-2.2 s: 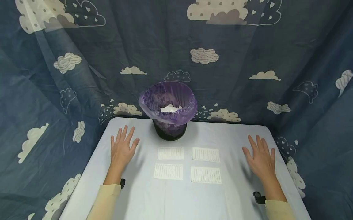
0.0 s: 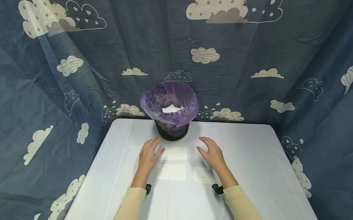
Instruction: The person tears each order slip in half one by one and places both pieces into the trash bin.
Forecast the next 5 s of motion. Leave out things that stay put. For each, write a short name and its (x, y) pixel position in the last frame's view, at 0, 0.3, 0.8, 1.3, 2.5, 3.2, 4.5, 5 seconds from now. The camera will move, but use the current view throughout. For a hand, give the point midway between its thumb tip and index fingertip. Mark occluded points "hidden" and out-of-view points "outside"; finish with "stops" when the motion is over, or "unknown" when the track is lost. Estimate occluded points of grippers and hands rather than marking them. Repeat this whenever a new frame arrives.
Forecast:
left hand: (167, 143) (170, 144) (175, 148) (178, 149) (178, 151) (179, 151) (179, 150) (182, 147)
right hand: (203, 142) (198, 144) (191, 148) (185, 149) (182, 151) (182, 150) (182, 151) (184, 147)

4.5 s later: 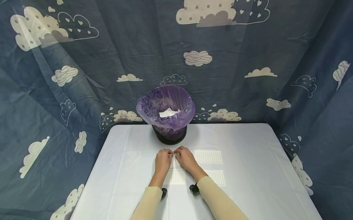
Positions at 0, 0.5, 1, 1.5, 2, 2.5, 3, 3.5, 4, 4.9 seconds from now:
white lined order slip: (174, 157) (176, 158) (179, 157) (183, 157) (186, 158) (187, 159) (187, 159) (187, 160) (188, 157) (177, 157)
left hand: (178, 153) (180, 150) (183, 148) (189, 147) (192, 149) (194, 151) (194, 151) (194, 151) (191, 149) (181, 146)
right hand: (180, 154) (182, 150) (186, 149) (191, 148) (194, 150) (196, 150) (196, 150) (198, 148) (200, 148) (207, 146)

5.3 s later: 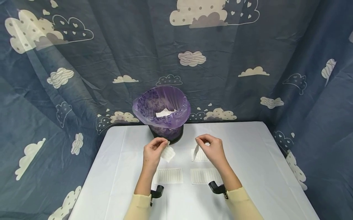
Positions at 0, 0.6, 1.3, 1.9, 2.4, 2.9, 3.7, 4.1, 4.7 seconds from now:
white lined order slip: (168, 153) (156, 120) (155, 108) (157, 107) hidden hidden hidden hidden hidden
half of a white order slip: (196, 152) (174, 113) (171, 107) (170, 109) hidden hidden hidden hidden hidden
left hand: (173, 141) (158, 107) (157, 96) (159, 97) (160, 98) (160, 107) (169, 140) (170, 149) (173, 161)
right hand: (201, 138) (180, 101) (177, 95) (175, 97) (177, 98) (180, 105) (184, 136) (182, 150) (179, 162)

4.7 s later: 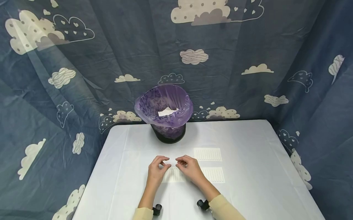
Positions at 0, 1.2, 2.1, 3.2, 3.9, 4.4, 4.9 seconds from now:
white lined order slip: (173, 175) (171, 172) (177, 170) (190, 166) stops
left hand: (175, 161) (176, 167) (180, 162) (194, 156) stops
right hand: (181, 162) (178, 166) (183, 162) (195, 156) stops

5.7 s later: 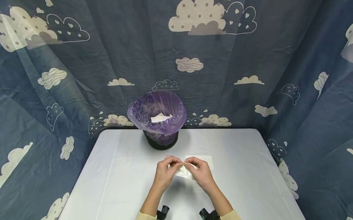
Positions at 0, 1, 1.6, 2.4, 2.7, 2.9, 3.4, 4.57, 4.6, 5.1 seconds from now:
white lined order slip: (183, 171) (182, 171) (181, 170) (180, 168) (178, 167) (178, 166) (172, 167) (165, 134) (164, 132) (158, 112)
half of a white order slip: hidden hidden hidden hidden (190, 169) (190, 169) (195, 169) (182, 136) (181, 135) (172, 115)
left hand: (187, 163) (186, 162) (184, 161) (183, 160) (181, 160) (180, 160) (176, 159) (166, 128) (166, 126) (160, 107)
right hand: (189, 163) (188, 162) (191, 161) (193, 160) (196, 159) (196, 159) (201, 158) (185, 126) (185, 124) (175, 106)

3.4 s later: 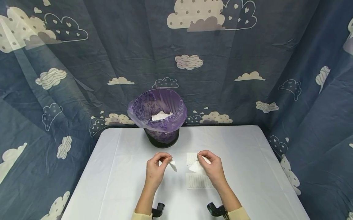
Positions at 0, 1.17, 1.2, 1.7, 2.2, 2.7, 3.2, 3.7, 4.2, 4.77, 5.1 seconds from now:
white lined order slip: (173, 165) (165, 132) (164, 130) (157, 110) (153, 104) (155, 105) hidden hidden hidden hidden hidden
half of a white order slip: (196, 167) (182, 134) (182, 133) (172, 114) (166, 107) (166, 108) hidden hidden hidden hidden hidden
left hand: (177, 156) (166, 126) (166, 124) (159, 105) (155, 101) (157, 100) (156, 100) (159, 103) (169, 118) (184, 133) (189, 138)
right hand: (202, 155) (186, 124) (185, 122) (174, 104) (168, 98) (167, 98) (167, 98) (177, 99) (192, 110) (203, 130) (206, 136)

